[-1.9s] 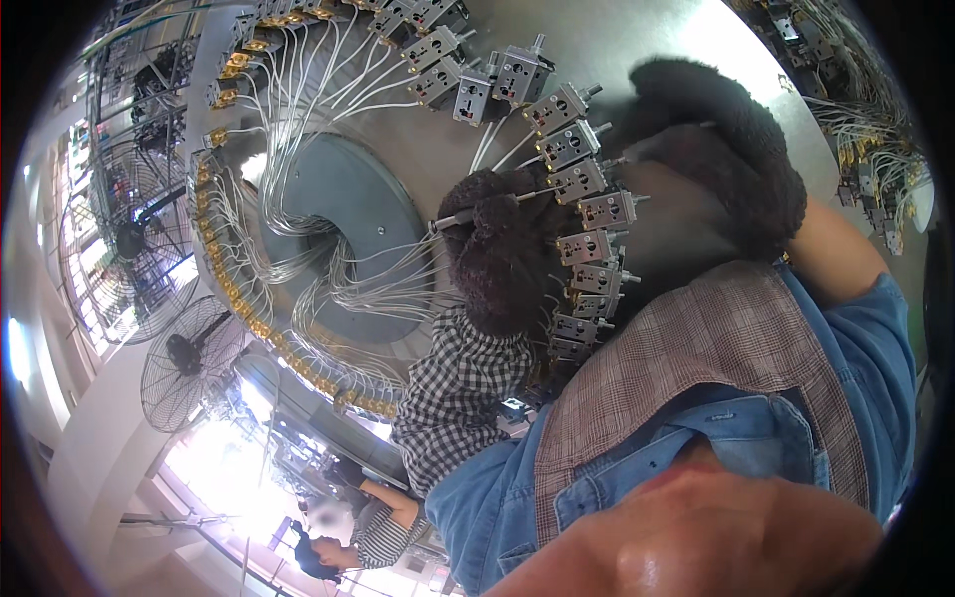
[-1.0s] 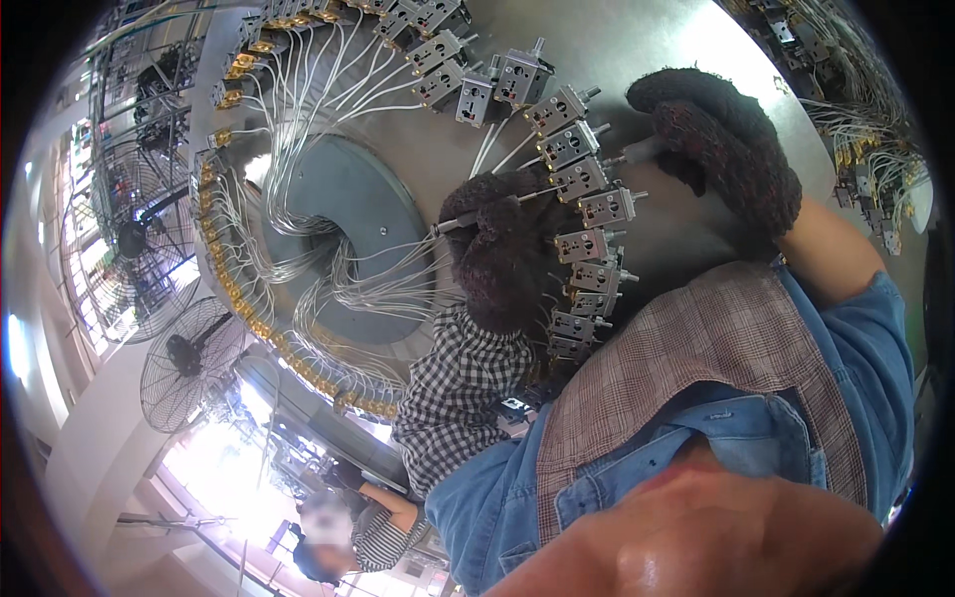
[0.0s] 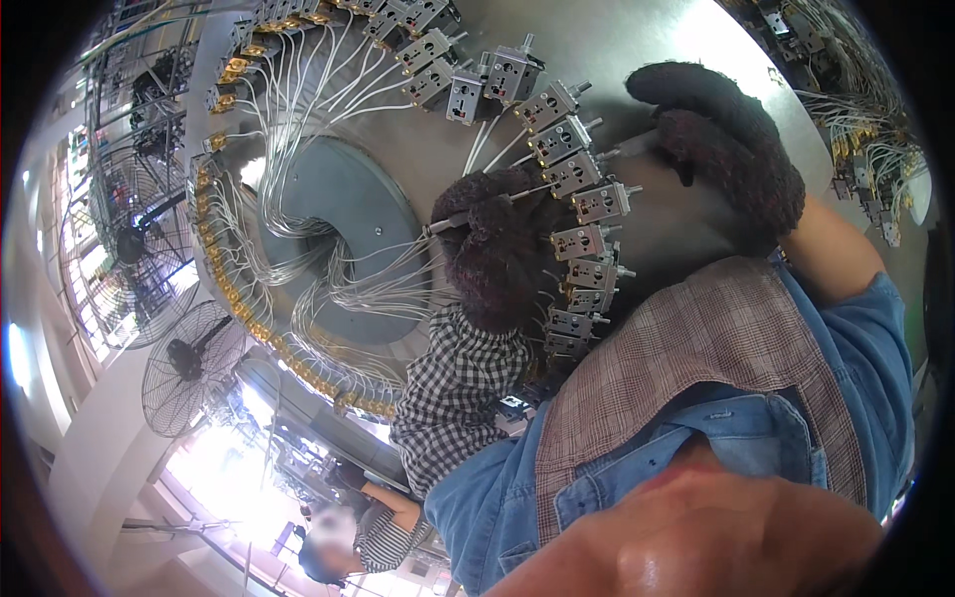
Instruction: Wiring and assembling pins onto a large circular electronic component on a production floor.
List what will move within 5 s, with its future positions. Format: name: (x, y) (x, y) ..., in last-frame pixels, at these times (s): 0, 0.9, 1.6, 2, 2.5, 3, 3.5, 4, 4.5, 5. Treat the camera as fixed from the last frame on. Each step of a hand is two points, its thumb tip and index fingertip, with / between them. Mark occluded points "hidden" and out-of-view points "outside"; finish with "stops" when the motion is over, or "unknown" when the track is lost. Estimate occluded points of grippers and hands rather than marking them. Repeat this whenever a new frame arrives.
slim metal-handled screwdriver: (469, 216) (484, 229) (484, 224) stops
gray-handled screwdriver: (636, 145) (652, 175) stops
left hand: (478, 210)/(493, 180) (498, 228)/(506, 201) (488, 213)/(511, 193) (490, 215)/(511, 192) (503, 219)/(505, 191) (495, 213)/(515, 189) (488, 204)/(521, 190) (464, 209)/(511, 190) (470, 211)/(518, 191) (480, 216)/(504, 185)
right hand: (674, 121)/(646, 88) (690, 158)/(665, 122) (691, 168)/(661, 132) (700, 163)/(666, 138) (692, 172)/(664, 131) (685, 176)/(663, 130) (686, 150)/(653, 134) (693, 152)/(661, 120) (690, 156)/(654, 130) (692, 158)/(661, 125)

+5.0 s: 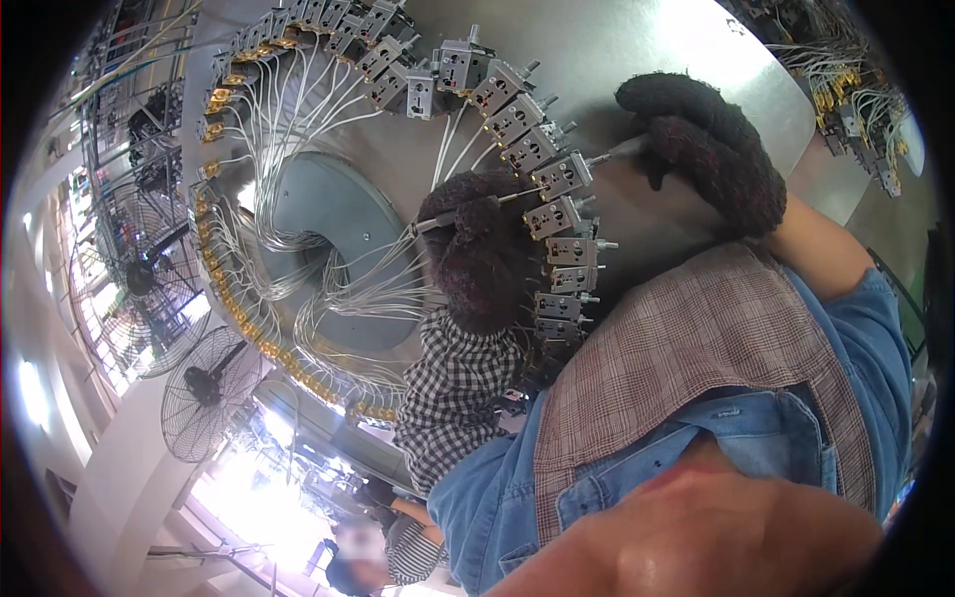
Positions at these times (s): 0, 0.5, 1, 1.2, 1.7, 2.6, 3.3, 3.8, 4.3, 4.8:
slim metal-handled screwdriver: (458, 215) (457, 215) (459, 213) (454, 224) (453, 248) (459, 248) (456, 245) (459, 248) (456, 243) (440, 246)
gray-handled screwdriver: (628, 146) (625, 148) (624, 148) (642, 143) (612, 184) (613, 183) (613, 183) (612, 185) (611, 185) (648, 153)
left hand: (455, 209)/(478, 178) (442, 209)/(487, 178) (448, 207)/(489, 178) (452, 216)/(475, 193) (460, 243)/(468, 218) (469, 240)/(478, 213) (476, 241)/(482, 221) (474, 242)/(488, 214) (464, 240)/(474, 212) (451, 235)/(460, 208)
right hand: (660, 122)/(625, 96) (657, 121)/(624, 98) (654, 121)/(621, 97) (671, 127)/(640, 99) (645, 162)/(614, 128) (642, 173)/(616, 127) (646, 166)/(614, 125) (640, 179)/(618, 132) (637, 181)/(618, 130) (667, 132)/(640, 92)

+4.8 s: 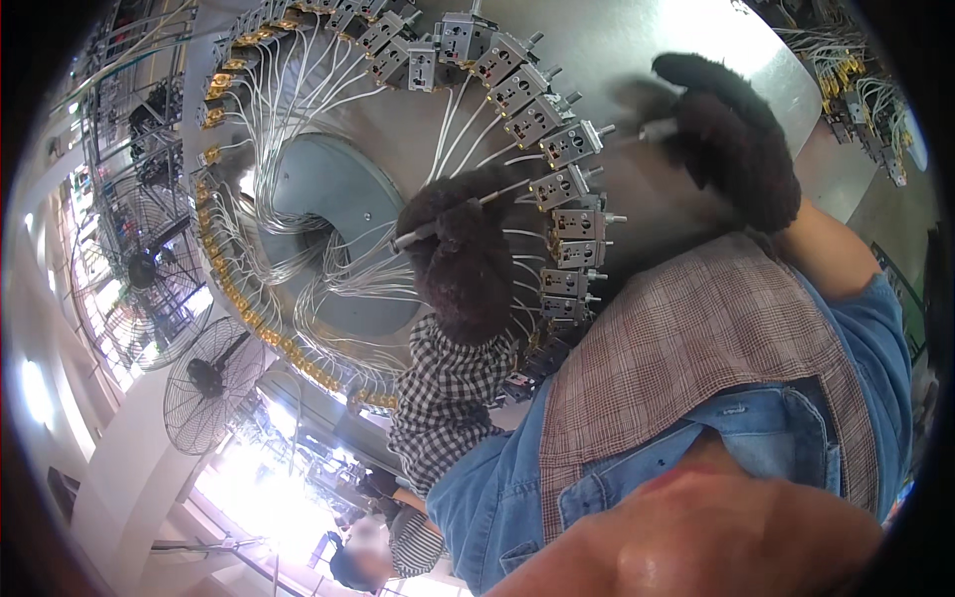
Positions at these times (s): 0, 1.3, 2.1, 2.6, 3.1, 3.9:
slim metal-handled screwdriver: (443, 222) (466, 183) (463, 189) (460, 237) (476, 229) (477, 211)
gray-handled screwdriver: (657, 130) (630, 120) (629, 121) (657, 166) (643, 197) (648, 210)
left hand: (455, 210)/(464, 184) (484, 187)/(481, 152) (483, 182)/(493, 153) (471, 235)/(481, 208) (498, 227)/(501, 212) (521, 214)/(510, 192)
right hand: (676, 109)/(647, 69) (665, 91)/(631, 68) (659, 85)/(627, 65) (690, 145)/(660, 108) (681, 192)/(659, 149) (681, 226)/(676, 186)

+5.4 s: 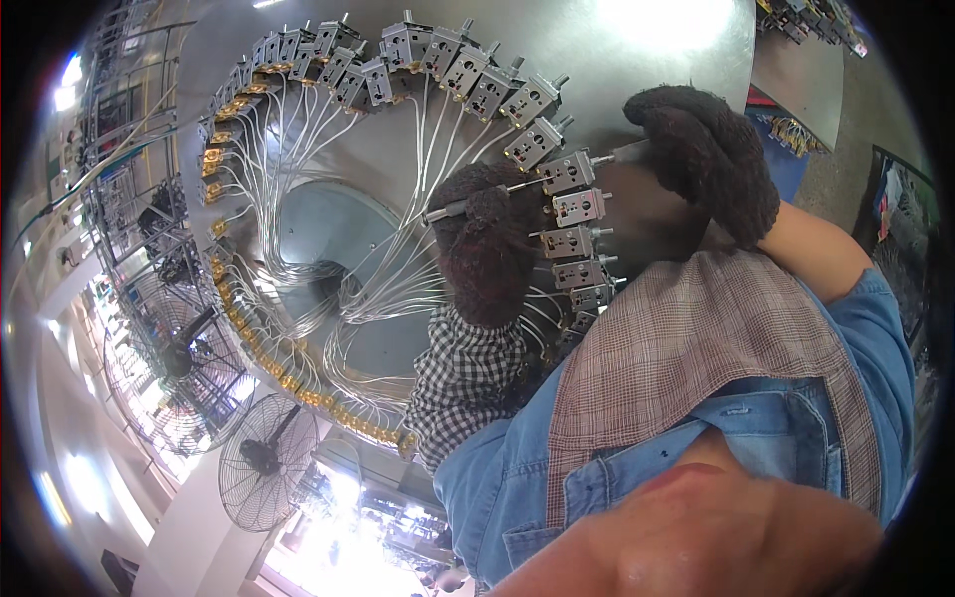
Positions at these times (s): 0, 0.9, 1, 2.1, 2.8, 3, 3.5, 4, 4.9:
slim metal-handled screwdriver: (469, 204) (465, 204) (465, 204) (466, 202) (464, 205) (462, 206) (465, 234) (470, 204) (460, 238)
gray-handled screwdriver: (628, 152) (630, 156) (632, 157) (631, 154) (628, 153) (626, 153) (652, 178) (569, 215) (620, 193)
left hand: (509, 207)/(495, 172) (514, 196)/(491, 173) (513, 195)/(490, 172) (513, 197)/(497, 176) (517, 199)/(500, 176) (515, 198)/(498, 179) (486, 219)/(484, 198) (510, 206)/(511, 179) (502, 225)/(489, 209)
right hand: (659, 151)/(636, 109) (674, 149)/(643, 102) (662, 146)/(638, 97) (669, 141)/(638, 99) (660, 129)/(628, 105) (662, 134)/(635, 86) (682, 177)/(662, 132) (604, 216)/(572, 138) (656, 190)/(633, 142)

